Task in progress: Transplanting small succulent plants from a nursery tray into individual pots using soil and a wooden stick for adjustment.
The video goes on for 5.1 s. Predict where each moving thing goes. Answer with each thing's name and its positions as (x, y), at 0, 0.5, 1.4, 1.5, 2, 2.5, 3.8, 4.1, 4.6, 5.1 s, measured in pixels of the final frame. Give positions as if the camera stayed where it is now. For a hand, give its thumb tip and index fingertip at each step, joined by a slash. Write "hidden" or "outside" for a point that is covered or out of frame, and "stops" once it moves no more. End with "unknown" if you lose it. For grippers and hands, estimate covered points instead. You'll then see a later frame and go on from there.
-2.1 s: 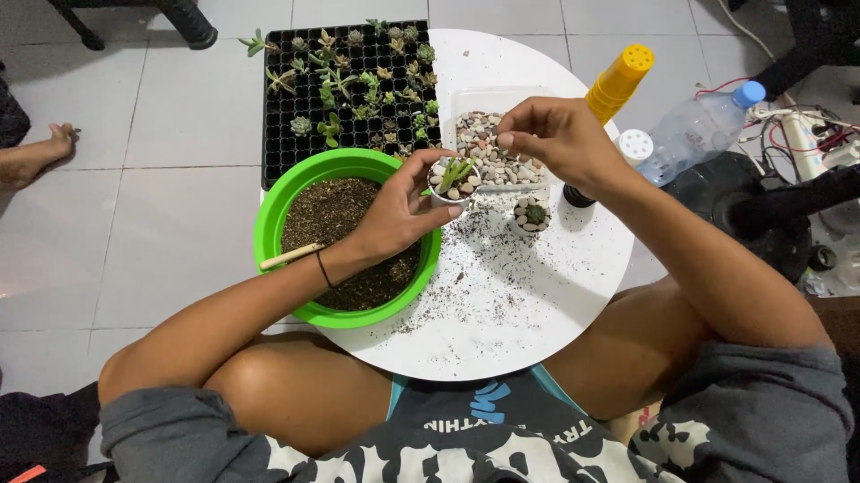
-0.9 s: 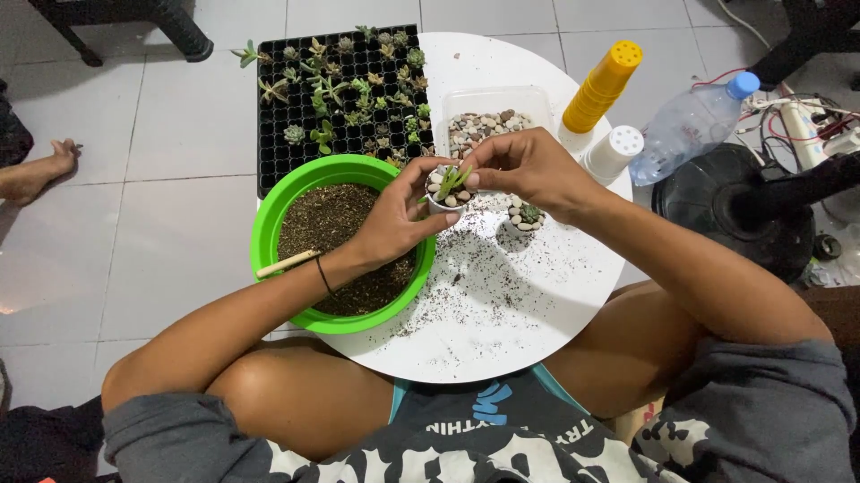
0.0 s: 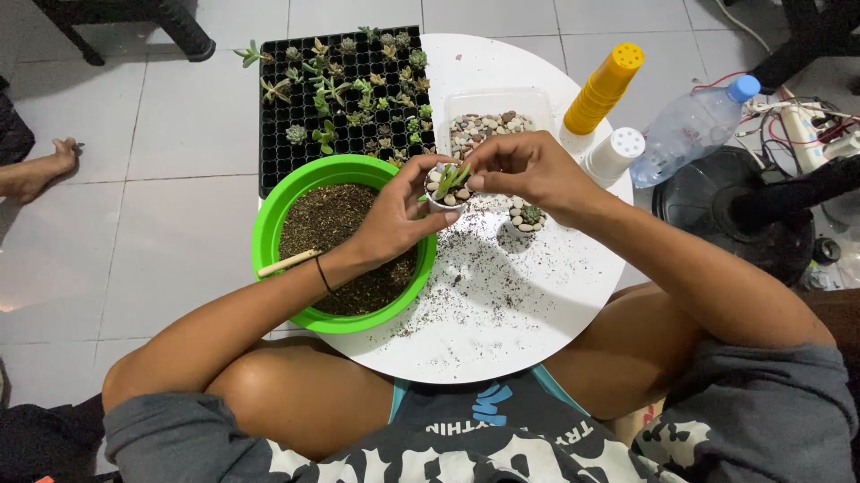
right hand: (468, 186)/(459, 176) (466, 184)/(457, 176) (498, 161)/(488, 150) (494, 164)/(487, 150) (501, 154)/(499, 148) (504, 149)/(497, 141) (487, 164)/(483, 160) (487, 164)/(484, 161) (495, 156)/(492, 150) (496, 161)/(489, 148)

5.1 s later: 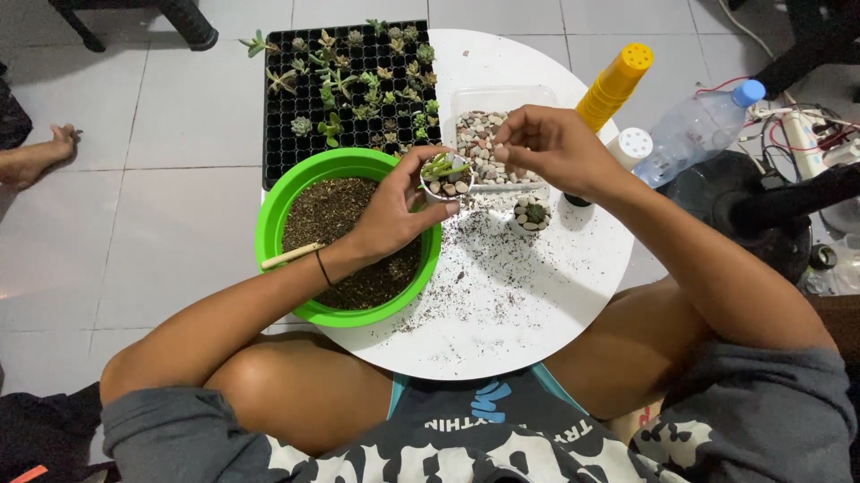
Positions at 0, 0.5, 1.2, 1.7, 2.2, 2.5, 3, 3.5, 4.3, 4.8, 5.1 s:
small pale pebble: (499, 148) (492, 166) (487, 173) (481, 177) (476, 177) (475, 176) (476, 179) stops
right hand: (505, 157)/(498, 144) (499, 176)/(491, 161) (494, 180)/(489, 163) (487, 182)/(481, 170) (482, 183)/(474, 168) (482, 182)/(476, 168) (482, 179)/(478, 167) (480, 178)/(478, 166) (479, 174)/(476, 165) (478, 184)/(473, 170) (483, 174)/(475, 168)

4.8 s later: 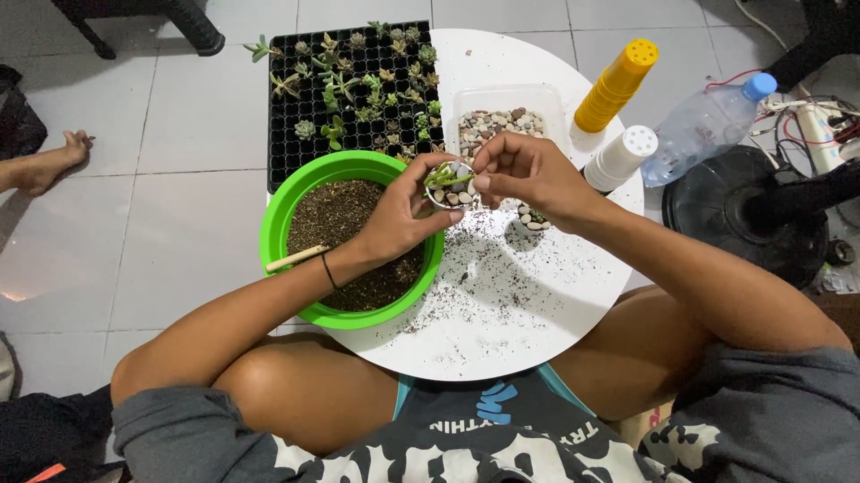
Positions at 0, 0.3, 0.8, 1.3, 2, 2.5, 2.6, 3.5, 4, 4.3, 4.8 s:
small white pot with long-leaved succulent: (451, 184) (452, 184) (453, 187) (453, 187) (452, 183) (452, 182) (453, 182) (458, 187) (469, 201) (477, 191) (501, 173)
left hand: (460, 220)/(460, 164) (458, 219)/(456, 163) (459, 222)/(461, 164) (457, 220)/(461, 162) (456, 219)/(458, 160) (458, 218)/(459, 162) (457, 218)/(460, 162) (459, 224)/(455, 149) (463, 239)/(464, 152) (461, 228)/(460, 146) (417, 160)/(397, 105)
right hand: (477, 186)/(472, 172) (482, 175)/(474, 169) (519, 156)/(506, 149) (511, 166)/(507, 163) (511, 138)/(503, 136) (497, 167)/(493, 158) (495, 171)/(491, 161) (493, 212)/(463, 135) (470, 235)/(450, 129) (480, 221)/(464, 111) (499, 209)/(491, 107)

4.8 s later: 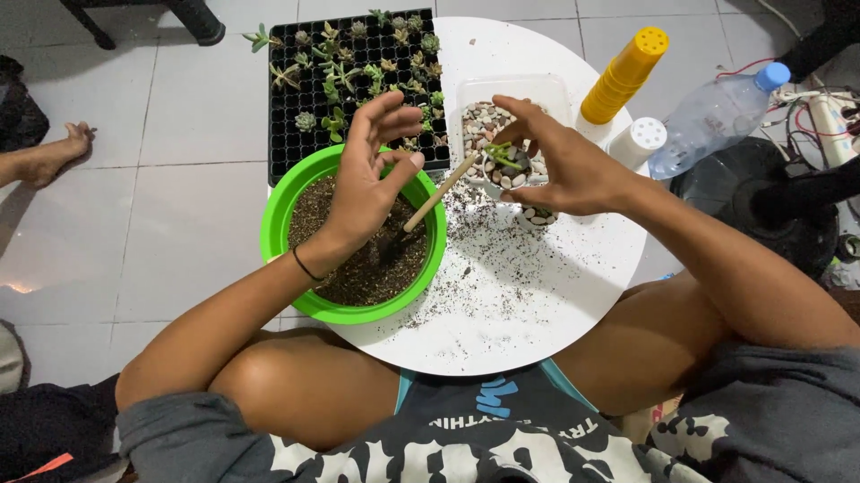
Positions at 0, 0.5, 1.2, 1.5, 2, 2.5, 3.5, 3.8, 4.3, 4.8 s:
small white pot with long-leaved succulent: (507, 166) (505, 207) (492, 212) (491, 212) (491, 213) (491, 211) (480, 207) stops
left hand: (420, 153)/(400, 96) (416, 157)/(395, 98) (417, 162)/(402, 103) (418, 163)/(404, 105) (417, 161)/(404, 106) (420, 161)/(406, 105) (421, 163)/(407, 109) stops
right hand: (504, 203)/(497, 97) (511, 231)/(475, 154) (497, 235)/(466, 169) (494, 237)/(466, 168) (515, 237)/(482, 144) (508, 235)/(472, 163) (490, 227)/(471, 166) (517, 183)/(503, 148) (540, 243)/(543, 187) (536, 233)/(536, 189)

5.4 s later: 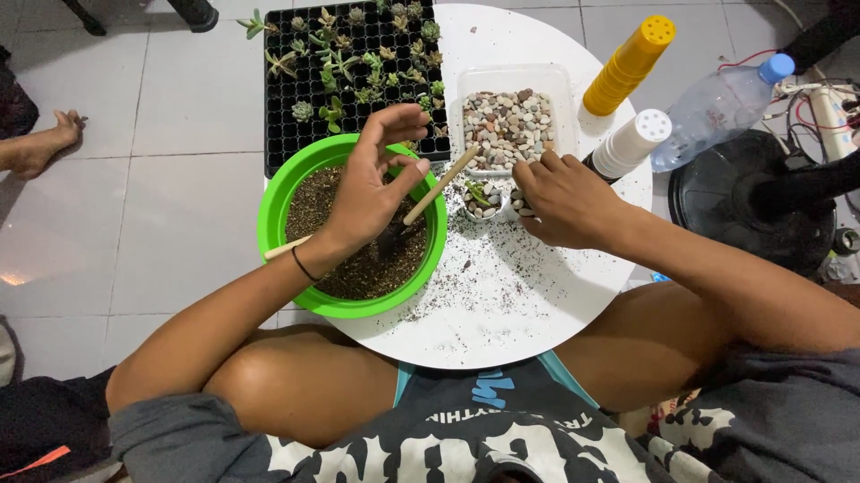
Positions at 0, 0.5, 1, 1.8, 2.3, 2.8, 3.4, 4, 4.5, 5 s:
stack of white and black pots: (621, 152) (621, 152) (621, 152) (621, 152) (614, 155) (621, 155) (636, 156) (613, 160) (469, 212) (446, 227)
empty white plastic pot: (646, 130) (646, 130) (646, 130) (646, 130) (639, 134) (642, 134) (664, 119) (655, 113) (522, 204) (503, 219)
left hand: (427, 161)/(417, 107) (427, 164)/(419, 111) (427, 163)/(420, 110) (402, 149)/(400, 121) (418, 170)/(411, 118) (421, 173)/(415, 119) (425, 176)/(424, 122) (441, 185)/(438, 131) (479, 271)/(490, 161) (475, 255)/(478, 192)
right hand: (524, 224)/(527, 185) (518, 224)/(522, 186) (515, 222)/(524, 185) (555, 138)/(544, 127) (619, 165)/(642, 110) (628, 162)/(640, 119) (640, 118)/(676, 102) (638, 102)/(620, 118) (511, 197)/(510, 185) (486, 213)/(476, 223)

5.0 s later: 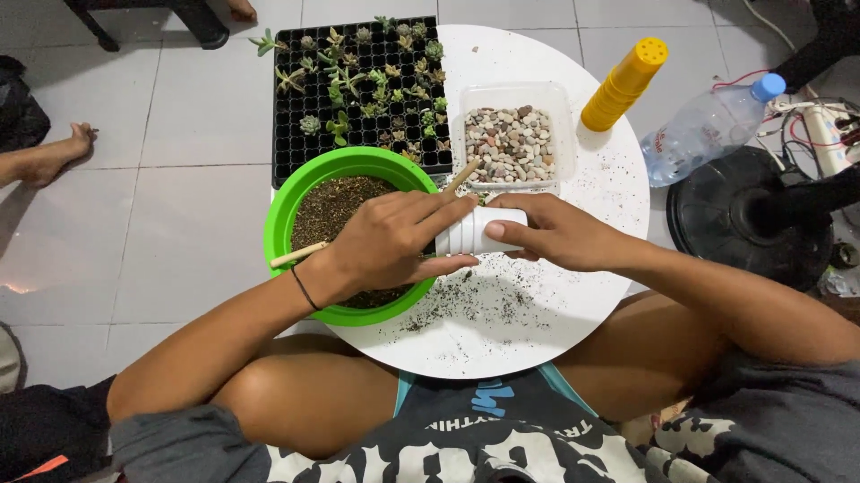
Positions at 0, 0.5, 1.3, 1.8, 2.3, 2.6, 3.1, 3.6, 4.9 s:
stack of white and black pots: (447, 233) (426, 209) (436, 213) (442, 225) (448, 223) (463, 220) (588, 166) (629, 194) (631, 182)
empty white plastic pot: (503, 228) (545, 177) (546, 213) (539, 224) (544, 216) (556, 192) (685, 111) (706, 151) (680, 133)
left hand: (475, 263)/(479, 202) (451, 236)/(446, 180) (457, 235)/(456, 186) (464, 251)/(464, 195) (467, 244)/(469, 194) (457, 214)/(460, 164) (429, 192)/(449, 155) (434, 187)/(451, 152) (439, 188)/(452, 156)
right hand: (486, 222)/(476, 232) (532, 207)/(531, 138) (527, 220)/(509, 186) (504, 252)/(496, 198) (504, 238)/(494, 193) (523, 221)/(501, 178) (659, 155)/(636, 107) (677, 189)/(659, 153) (634, 150)/(674, 105)

